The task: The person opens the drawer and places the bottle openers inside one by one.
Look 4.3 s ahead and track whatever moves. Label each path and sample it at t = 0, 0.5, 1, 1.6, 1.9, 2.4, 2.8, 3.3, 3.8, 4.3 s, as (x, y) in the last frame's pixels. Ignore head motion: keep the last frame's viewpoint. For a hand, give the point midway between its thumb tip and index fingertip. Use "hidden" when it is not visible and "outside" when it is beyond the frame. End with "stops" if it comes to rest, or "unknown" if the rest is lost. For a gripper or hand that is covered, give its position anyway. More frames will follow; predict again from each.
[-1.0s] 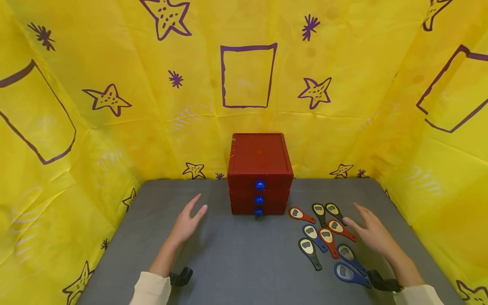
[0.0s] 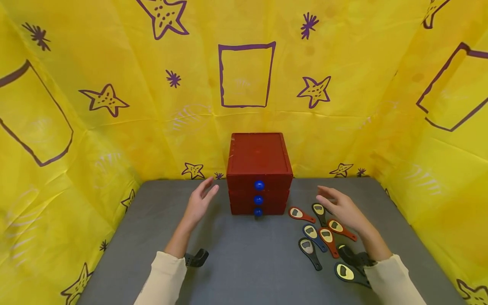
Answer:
red drawer with blue knob: (260, 183) (260, 183) (260, 183) (260, 183) (260, 183) (260, 182) (260, 183) (260, 190) (261, 199) (262, 208)
left hand: (212, 182) (221, 175) (225, 169) stops
right hand: (316, 193) (297, 191) (277, 192) (261, 191) (256, 190) (255, 189) (255, 192) (255, 204) (257, 220) (257, 234)

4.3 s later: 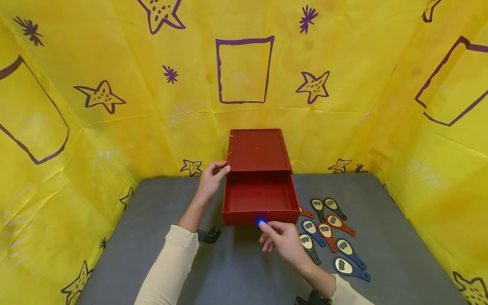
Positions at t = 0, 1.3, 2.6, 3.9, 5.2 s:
black bottle opener: (335, 208) (335, 208) (335, 208) (334, 207) (332, 197)
right hand: (256, 231) (258, 238) (329, 211) (341, 218) (338, 207)

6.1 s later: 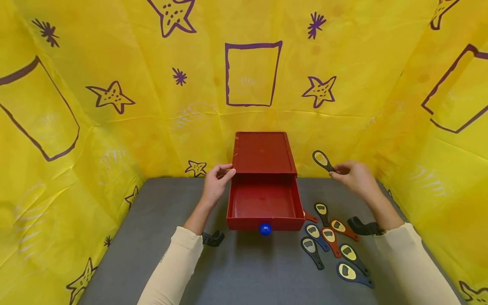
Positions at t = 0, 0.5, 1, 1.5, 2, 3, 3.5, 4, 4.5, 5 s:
black bottle opener: (326, 164) (314, 157) (296, 156) (270, 162) (257, 179) (252, 209) stops
right hand: (331, 174) (319, 167) (302, 165) (276, 172) (263, 188) (258, 214) (256, 216) (273, 201) (306, 190) (311, 201)

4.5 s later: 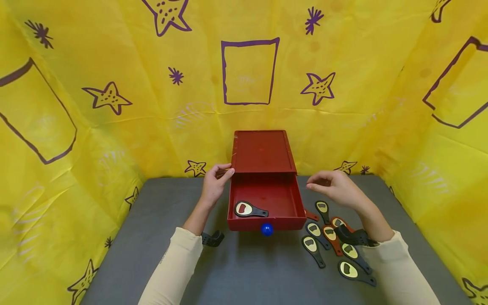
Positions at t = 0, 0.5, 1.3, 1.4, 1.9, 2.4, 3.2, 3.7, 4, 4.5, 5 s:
red bottle opener: (310, 215) (310, 215) (310, 215) (310, 215) (309, 214) (308, 212) (313, 193) (320, 175) (319, 168) (313, 161) (303, 160)
right hand: (305, 189) (311, 200) (307, 218) (308, 219) (309, 221) (308, 220) (319, 201) (327, 184) (326, 178) (320, 171) (308, 169)

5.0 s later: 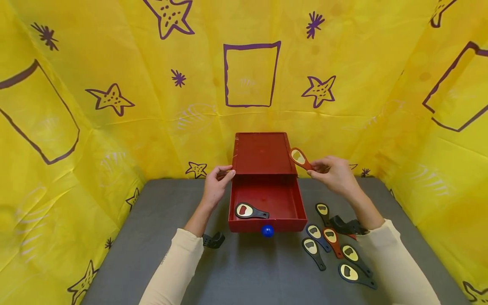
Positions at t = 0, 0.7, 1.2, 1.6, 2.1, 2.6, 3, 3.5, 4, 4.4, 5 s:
red bottle opener: (303, 162) (277, 170) (263, 178) (259, 185) (259, 195) stops
right hand: (309, 171) (284, 180) (268, 186) (265, 194) (263, 204) (263, 208) (265, 197) (314, 184) (333, 203) (327, 210) (325, 220)

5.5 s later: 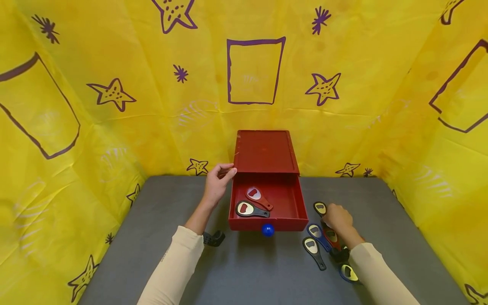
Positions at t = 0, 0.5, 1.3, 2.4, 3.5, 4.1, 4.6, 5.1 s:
black bottle opener: (323, 212) (322, 212) (325, 193) (321, 171) (289, 172) (276, 183) (276, 189) (274, 194)
right hand: (327, 221) (326, 222) (329, 203) (326, 183) (294, 183) (281, 192) (280, 199) (278, 201)

